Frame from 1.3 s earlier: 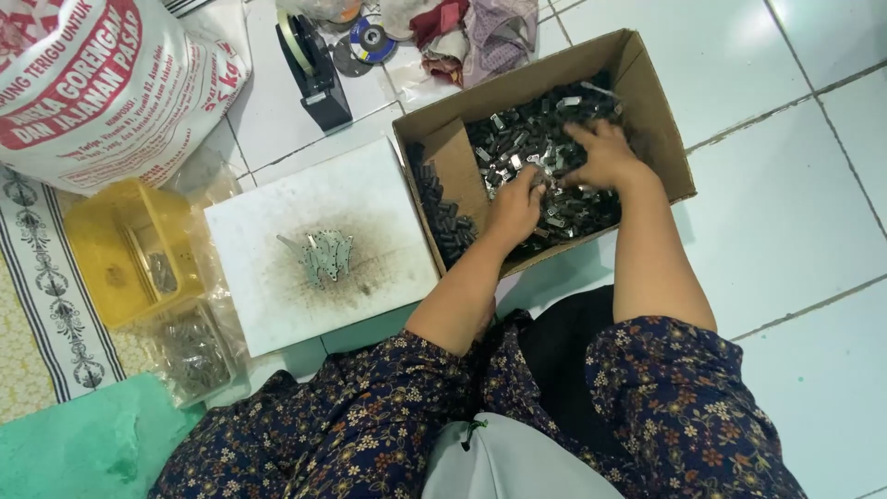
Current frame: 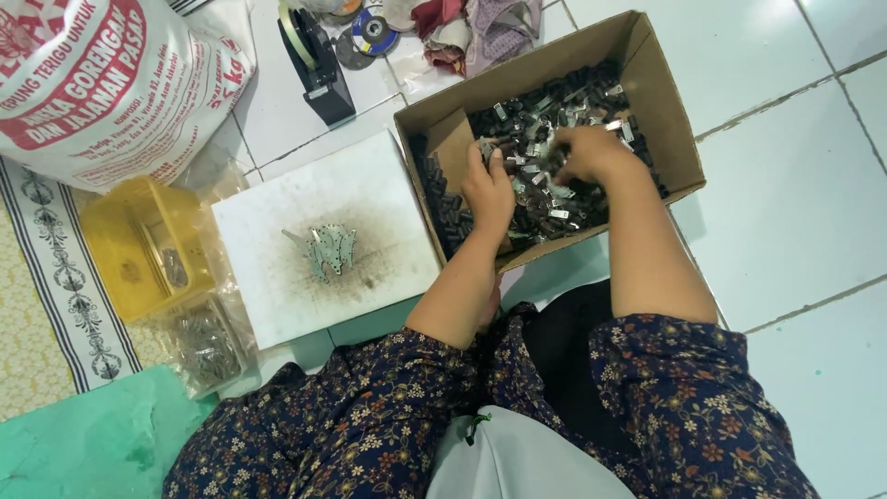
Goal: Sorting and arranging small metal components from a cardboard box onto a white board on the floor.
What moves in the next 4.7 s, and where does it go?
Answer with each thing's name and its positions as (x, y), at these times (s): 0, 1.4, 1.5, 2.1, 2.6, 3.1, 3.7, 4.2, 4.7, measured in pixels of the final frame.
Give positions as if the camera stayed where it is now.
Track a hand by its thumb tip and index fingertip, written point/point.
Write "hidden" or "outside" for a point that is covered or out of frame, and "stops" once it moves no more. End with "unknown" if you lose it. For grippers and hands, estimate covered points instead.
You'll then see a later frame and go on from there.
bunch of flat silver metal pieces: (488, 154) (482, 147) (480, 154) (469, 170) (464, 140) (471, 156) (473, 171) (481, 165) (384, 208)
left hand: (492, 154)/(491, 145) (492, 150)/(495, 142) (489, 158)/(493, 151) (478, 172)/(474, 163) (476, 137)/(477, 131) (479, 154)/(479, 143) (478, 174)/(471, 162) (484, 178)/(467, 169) (391, 220)/(371, 206)
right hand: (557, 186)/(554, 150) (611, 128)/(613, 116) (598, 121)/(598, 107) (533, 189)/(529, 141) (547, 144)/(534, 130) (535, 157)/(532, 140) (549, 154)/(550, 145) (507, 177)/(514, 162) (406, 222)/(407, 203)

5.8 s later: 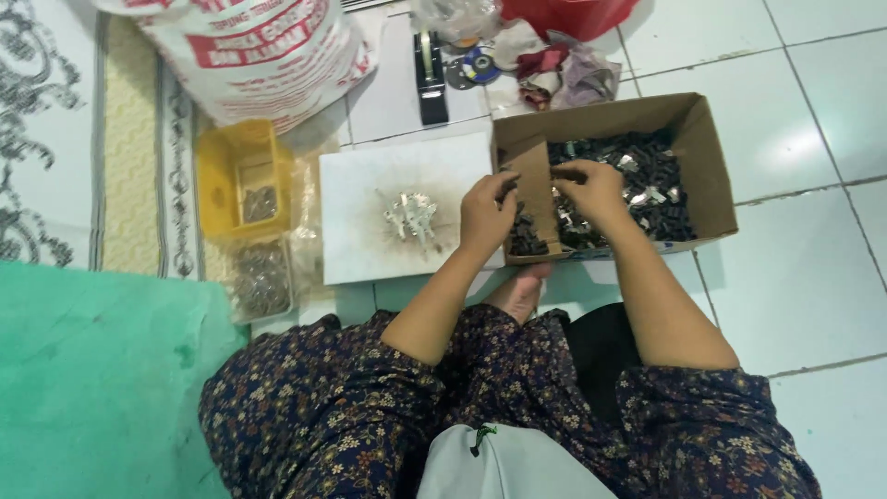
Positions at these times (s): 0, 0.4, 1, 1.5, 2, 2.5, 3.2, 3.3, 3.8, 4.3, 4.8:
cardboard divider flap: (535, 187) (532, 161) (529, 156) (530, 157) (534, 157) (534, 151) (522, 163) (521, 163) (529, 167) stops
left hand: (511, 191)/(516, 175) (548, 209)/(557, 202) (534, 194)/(546, 200) (535, 194)/(545, 201) (536, 195)/(549, 203) (553, 197)/(552, 203) (552, 167)/(557, 170) (551, 167)/(557, 170) (578, 163)/(568, 151) (597, 177)/(576, 163) (587, 166)/(573, 162)
right hand: (559, 186)/(558, 171) (570, 252)/(561, 251) (588, 194)/(579, 181) (553, 220)/(534, 186) (585, 195)/(583, 179) (574, 216)/(571, 212) (621, 166)/(616, 158) (622, 164)/(618, 156) (635, 158)/(636, 148) (612, 155)/(611, 152) (617, 167)/(623, 161)

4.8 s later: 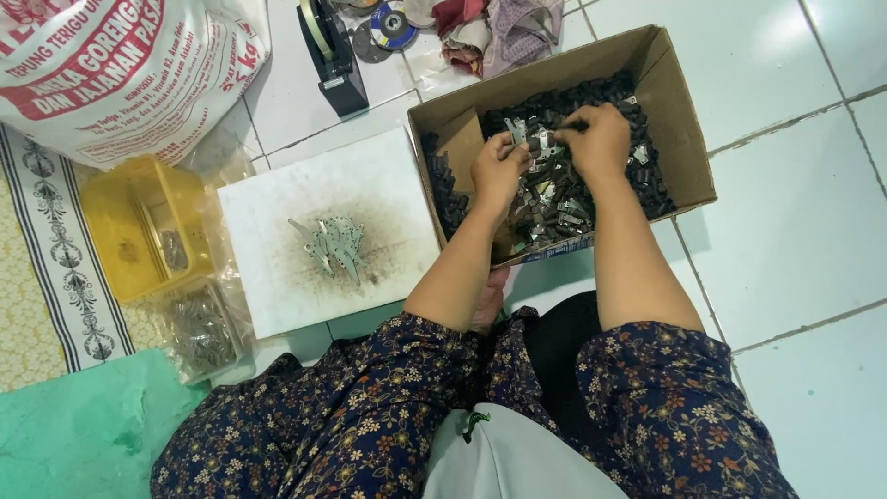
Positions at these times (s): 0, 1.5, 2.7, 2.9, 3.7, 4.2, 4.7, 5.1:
bunch of flat silver metal pieces: (517, 133) (491, 174) (329, 224) (328, 222) hidden hidden hidden hidden
bunch of flat silver metal pieces: hidden hidden hidden hidden hidden hidden (553, 146) (532, 145)
left hand: (524, 143)/(511, 136) (496, 188)/(482, 172) (339, 233)/(324, 220) (327, 237)/(307, 220) (389, 207)/(389, 190) (541, 192)/(545, 179) (530, 185)/(534, 169) (530, 161)/(524, 146)
right hand: (562, 134)/(567, 127) (544, 160)/(549, 155) (340, 248)/(352, 242) (348, 242)/(356, 235) (420, 215)/(419, 202) (581, 153)/(590, 135) (570, 148)/(572, 140) (541, 151)/(543, 147)

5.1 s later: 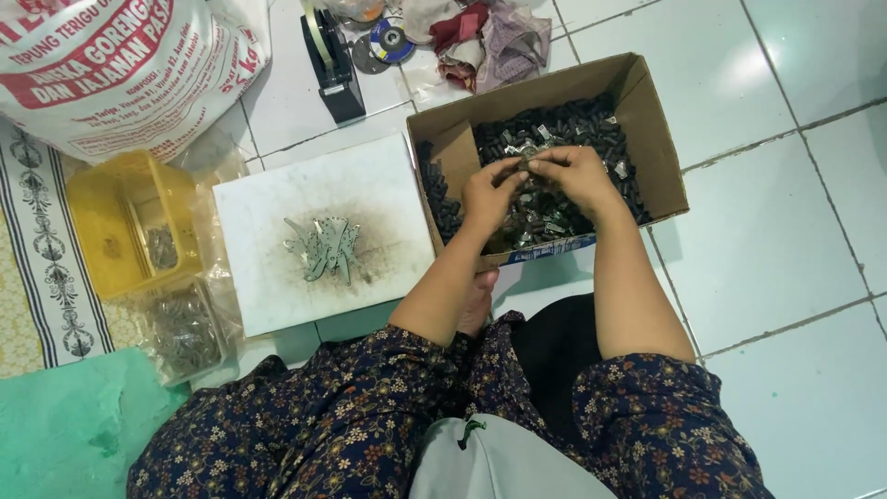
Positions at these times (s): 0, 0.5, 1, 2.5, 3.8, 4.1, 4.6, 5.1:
bunch of flat silver metal pieces: (525, 161) (481, 162) (492, 171) (533, 176) (529, 184) (537, 160) (531, 169) (511, 157)
left hand: (523, 176)/(517, 162) (492, 158)/(490, 153) (492, 174)/(487, 169) (541, 181)/(529, 176) (532, 193)/(524, 180) (541, 175)/(527, 158) (539, 182)/(531, 166) (519, 164)/(514, 149)
right hand: (534, 167)/(535, 164) (549, 209)/(545, 183) (532, 212)/(529, 209) (606, 169)/(611, 156) (581, 161)/(584, 157) (544, 163)/(551, 154) (605, 138)/(611, 120) (594, 138)/(603, 133)

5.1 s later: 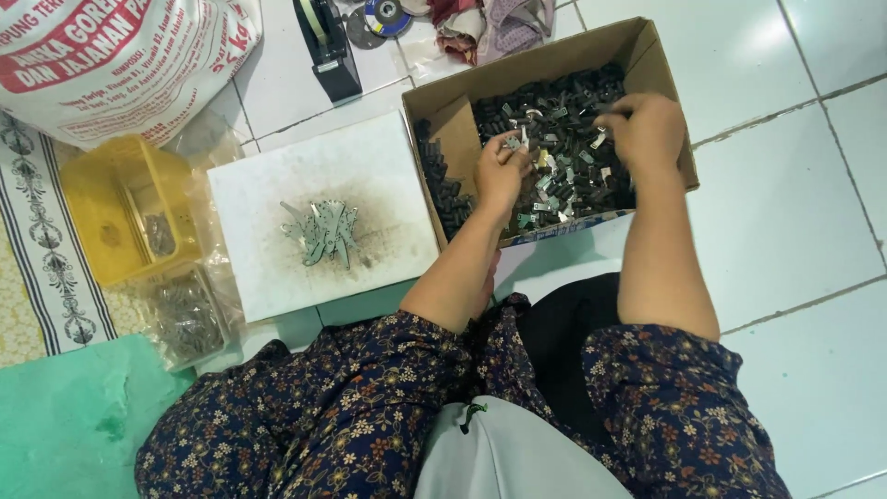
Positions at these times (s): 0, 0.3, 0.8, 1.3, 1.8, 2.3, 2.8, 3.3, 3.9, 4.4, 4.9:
cardboard divider flap: (459, 150) (459, 150) (459, 150) (459, 150) (459, 150) (459, 150) (459, 150) (459, 150) (456, 144) (448, 114) (440, 110)
bunch of flat silver metal pieces: (516, 143) (571, 152) (538, 160) (504, 159) (434, 178) (307, 216) (315, 209) (322, 217) hidden hidden hidden
left hand: (524, 150)/(519, 134) (579, 160)/(575, 146) (547, 175)/(538, 155) (511, 172)/(498, 154) (442, 195)/(427, 171) (318, 232)/(303, 215) (297, 230)/(278, 207) (309, 237)/(306, 220) (486, 198)/(500, 181) (484, 160)/(477, 154) (469, 159)/(461, 161)
right hand: (603, 122)/(613, 116) (581, 159)/(591, 152) (637, 152)/(640, 159) (556, 144)/(568, 130) (446, 170)/(454, 155) (314, 213)/(320, 195) (339, 201)/(340, 187) (350, 214)/(339, 203) (511, 211)/(506, 199) (510, 128)/(504, 93) (476, 180)/(457, 163)

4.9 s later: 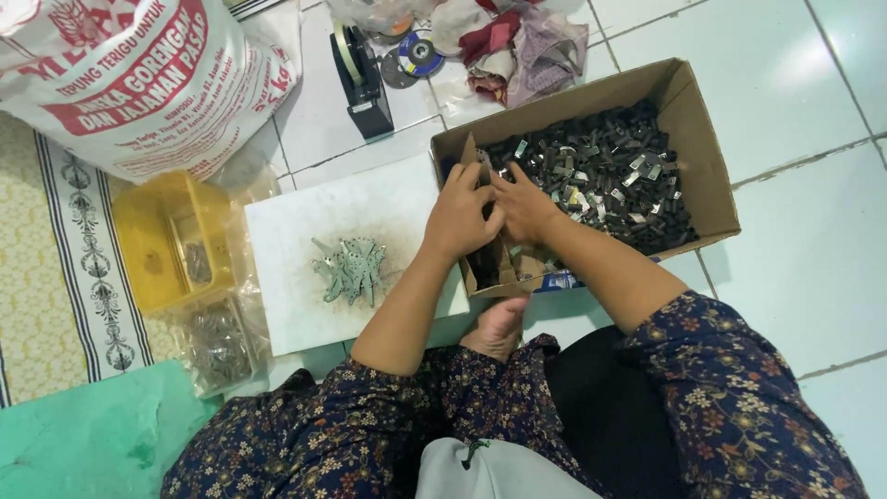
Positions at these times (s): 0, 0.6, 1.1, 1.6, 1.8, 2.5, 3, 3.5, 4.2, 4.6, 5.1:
cardboard divider flap: (470, 154) (469, 157) (468, 157) (470, 159) (470, 158) (470, 157) (478, 153) (479, 169) (480, 171) (493, 175) (493, 175)
left hand: (498, 203)/(491, 204) (497, 207)/(488, 205) (499, 206)/(491, 205) (498, 206)/(490, 207) (499, 207)/(491, 206) (498, 204)/(490, 204) (505, 199)/(498, 196) (515, 168)/(508, 168) (520, 163)/(521, 166) (559, 177)/(556, 174) (571, 201)/(571, 193)
right hand: (504, 214)/(485, 197) (542, 182)/(532, 158) (503, 208)/(491, 191) (541, 183)/(533, 162) (580, 163)/(578, 154) (503, 190)/(499, 167) (594, 211)/(595, 188) (581, 184)/(575, 168) (580, 169)/(584, 161) (583, 162)/(589, 151) (582, 159)/(591, 139)

